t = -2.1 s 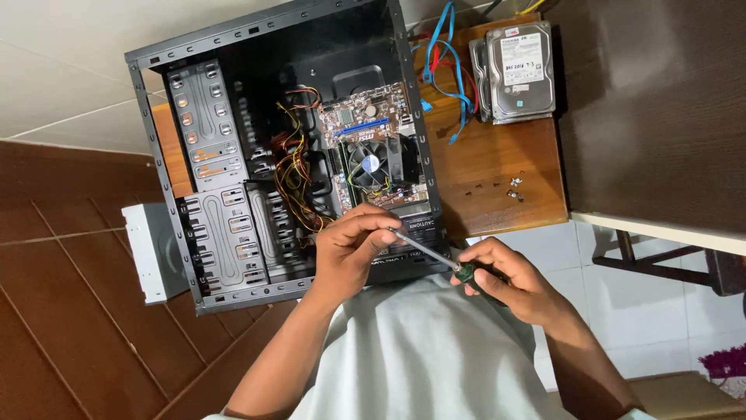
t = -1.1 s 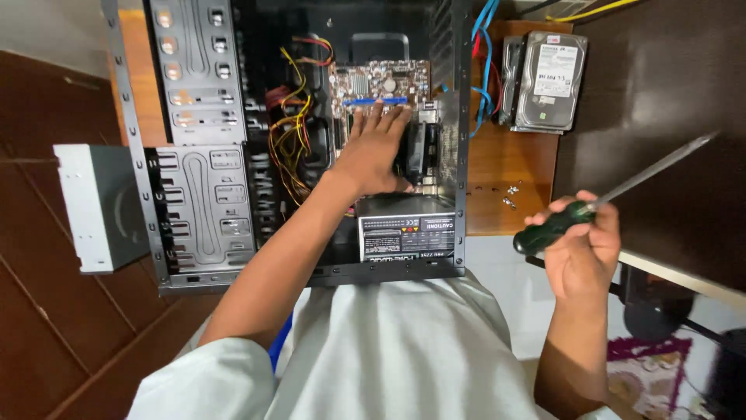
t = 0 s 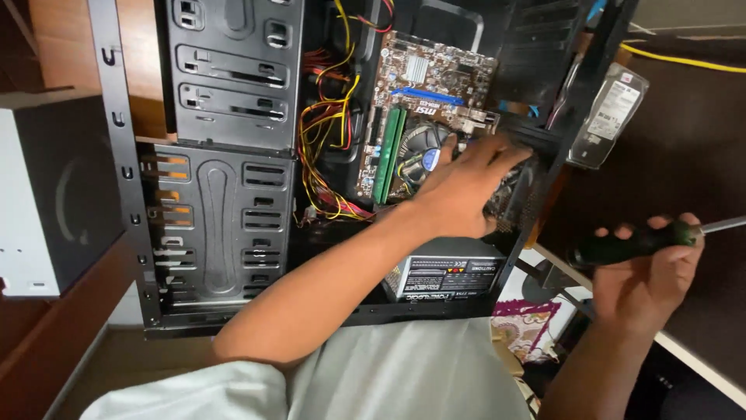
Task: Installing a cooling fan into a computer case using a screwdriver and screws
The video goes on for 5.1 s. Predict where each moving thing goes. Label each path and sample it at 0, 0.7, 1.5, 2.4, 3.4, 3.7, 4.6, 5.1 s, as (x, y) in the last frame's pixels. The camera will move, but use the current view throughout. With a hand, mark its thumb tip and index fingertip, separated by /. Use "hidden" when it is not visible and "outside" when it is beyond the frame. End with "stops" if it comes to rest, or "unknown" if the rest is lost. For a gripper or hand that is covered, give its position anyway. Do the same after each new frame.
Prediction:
green-handled screwdriver: (688, 233) (684, 223) (659, 219) (607, 216) (602, 223) (634, 223) (619, 211) (609, 215)
black case cooling fan: (513, 192) (517, 193) (516, 194) (528, 195) (505, 181) (503, 177) (515, 175) (507, 176)
small silver screw: hidden hidden hidden (673, 167) (665, 172) (725, 157) (708, 128) (658, 139)
left hand: (488, 223)/(525, 152) (479, 227)/(525, 165) (488, 224)/(530, 159) (506, 231)/(550, 150) (512, 208)/(482, 142) (520, 203)/(489, 144) (520, 198)/(489, 143) (523, 202)/(497, 151)
right hand: (678, 246)/(683, 226) (678, 235)/(686, 215) (651, 232)/(657, 211) (602, 232)/(598, 212) (603, 237)/(593, 216) (632, 234)/(625, 217) (619, 220)/(611, 205) (605, 225)/(605, 209)

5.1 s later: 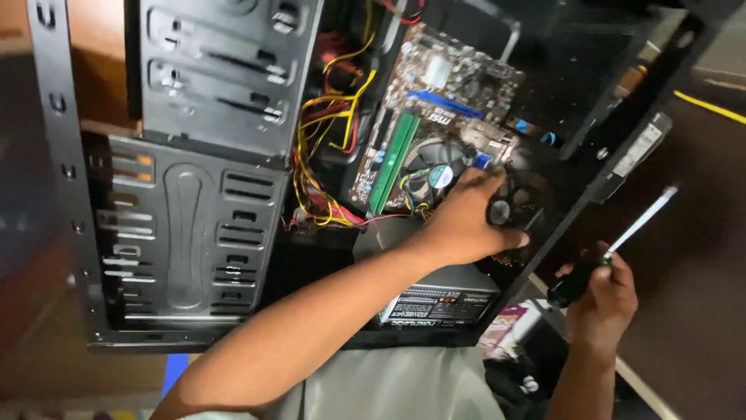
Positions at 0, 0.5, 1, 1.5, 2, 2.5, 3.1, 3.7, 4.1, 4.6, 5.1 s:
green-handled screwdriver: (605, 258) (584, 248) (607, 244) (601, 238) (610, 238) (613, 237) (626, 239) (626, 241) (622, 236) stops
small silver screw: (671, 190) (572, 201) (563, 211) (565, 212) (571, 212) (575, 213) (594, 218) (596, 219) (579, 212) (571, 211) hidden
left hand: (527, 239)/(507, 176) (515, 234)/(501, 161) (530, 240)/(519, 180) (476, 234)/(506, 189) (482, 231)/(508, 181) (487, 221)/(508, 186) (525, 241)/(525, 203) (522, 238)/(521, 190) (492, 232)/(500, 181) (500, 232)/(484, 170) (525, 234)/(508, 181)
right hand: (600, 268)/(602, 250) (590, 261)/(590, 244) (617, 256)/(611, 233) (608, 243)/(609, 228) (619, 243)/(618, 227) (621, 240)/(623, 225) (636, 243)/(632, 227) (637, 243)/(633, 228) (633, 243)/(627, 225) (634, 243)/(631, 224) (635, 243)/(626, 218)

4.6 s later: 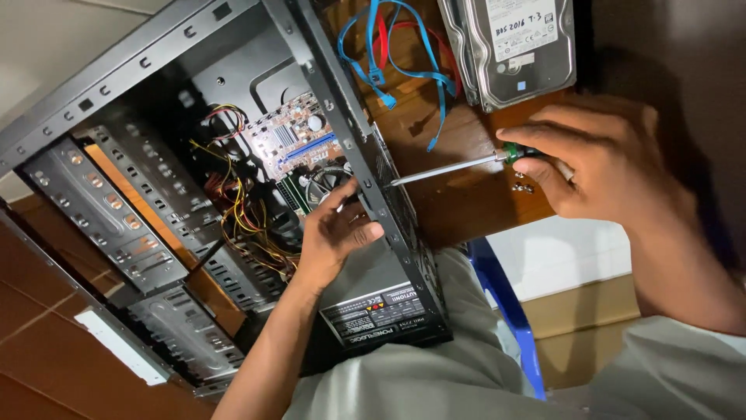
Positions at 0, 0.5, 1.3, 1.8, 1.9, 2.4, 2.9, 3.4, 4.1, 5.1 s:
green-handled screwdriver: (499, 156) (488, 154) (528, 142) (538, 139) (538, 138) (537, 144) (527, 149) (533, 145) (532, 137) (604, 121)
black case cooling fan: hidden (376, 195) (371, 197) (371, 199) (368, 200) (361, 202) (366, 200) (380, 195) (389, 194) (390, 193)
left hand: (377, 230)/(357, 179) (378, 226)/(374, 177) (368, 229)/(369, 168) (368, 235)/(370, 173) (365, 235)/(366, 174) (354, 235)/(361, 176) (359, 234)/(366, 175) (378, 230)/(377, 170) (392, 228)/(386, 169) (396, 225)/(385, 167)
right hand: (514, 156)/(503, 135) (495, 163)/(489, 135) (528, 158)/(517, 132) (543, 155)/(530, 130) (545, 156)/(531, 132) (544, 163)/(532, 136) (531, 167)/(520, 144) (541, 166)/(530, 141) (537, 152)/(527, 130) (606, 127)/(598, 115)

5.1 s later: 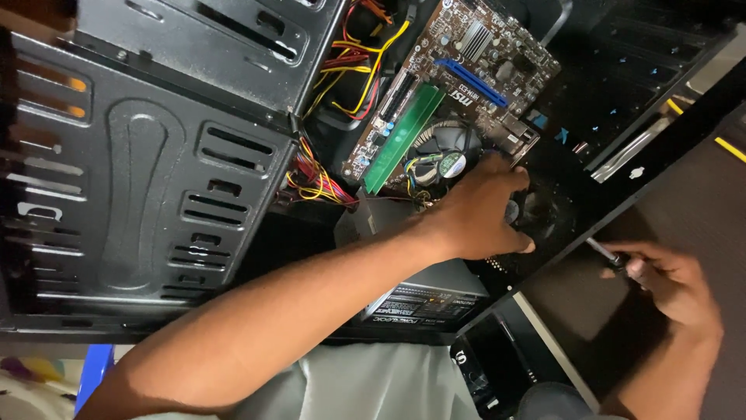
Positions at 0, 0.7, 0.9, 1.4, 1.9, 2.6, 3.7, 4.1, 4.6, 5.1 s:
green-handled screwdriver: (617, 259) (590, 242) (593, 232) (624, 254) (605, 238) (605, 239) (607, 238) (595, 231) (606, 236) (603, 233)
black case cooling fan: (530, 211) (522, 206) (516, 206) (558, 247) (543, 243) (549, 250) (548, 248) (553, 255) (546, 247) (549, 254)
left hand: (533, 249)/(527, 178) (526, 242)/(512, 162) (533, 238)/(511, 167) (597, 315)/(540, 192) (551, 298)/(537, 192) (553, 309)/(537, 198) (553, 308)/(538, 198) (563, 316)/(546, 204) (555, 306)/(540, 195) (560, 315)/(543, 201)
right hand: (625, 267)/(608, 250) (584, 264)/(598, 240) (589, 255)/(599, 229) (620, 270)/(624, 249) (596, 258)/(618, 238) (598, 264)/(624, 239) (602, 264)/(627, 241) (609, 247)/(604, 236) (602, 260)/(625, 235) (617, 247)/(613, 236)

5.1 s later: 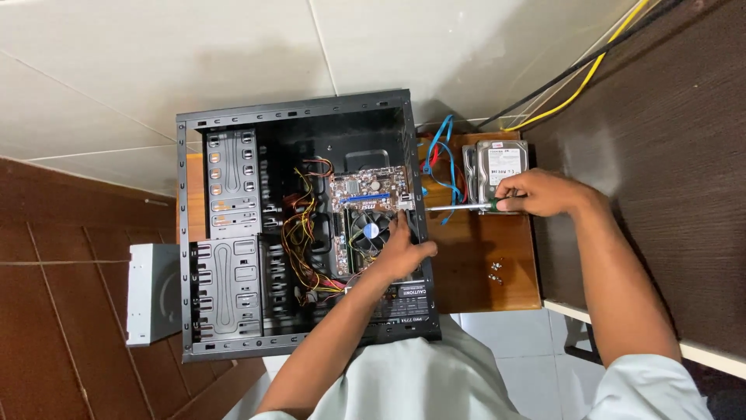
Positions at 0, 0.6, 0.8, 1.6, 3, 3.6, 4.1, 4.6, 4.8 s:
right hand: (501, 205)/(502, 202) (500, 224)/(504, 196) (501, 218)/(505, 197) (494, 215)/(498, 201) (503, 212)/(504, 198) (501, 226)/(501, 198) (505, 212)/(505, 199) stops

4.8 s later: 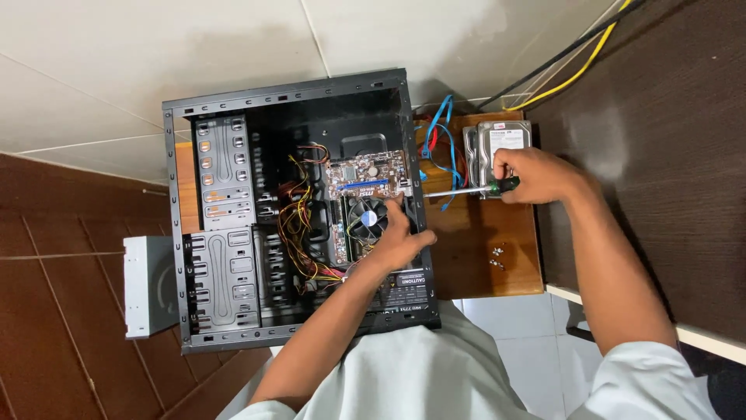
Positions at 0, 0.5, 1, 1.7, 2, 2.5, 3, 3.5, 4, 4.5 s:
right hand: (504, 197)/(502, 177) (494, 210)/(496, 184) (501, 193)/(505, 184) (497, 202)/(500, 180) (497, 194)/(503, 190) (499, 204)/(503, 181) (499, 203)/(496, 188) (504, 198)/(502, 177) stops

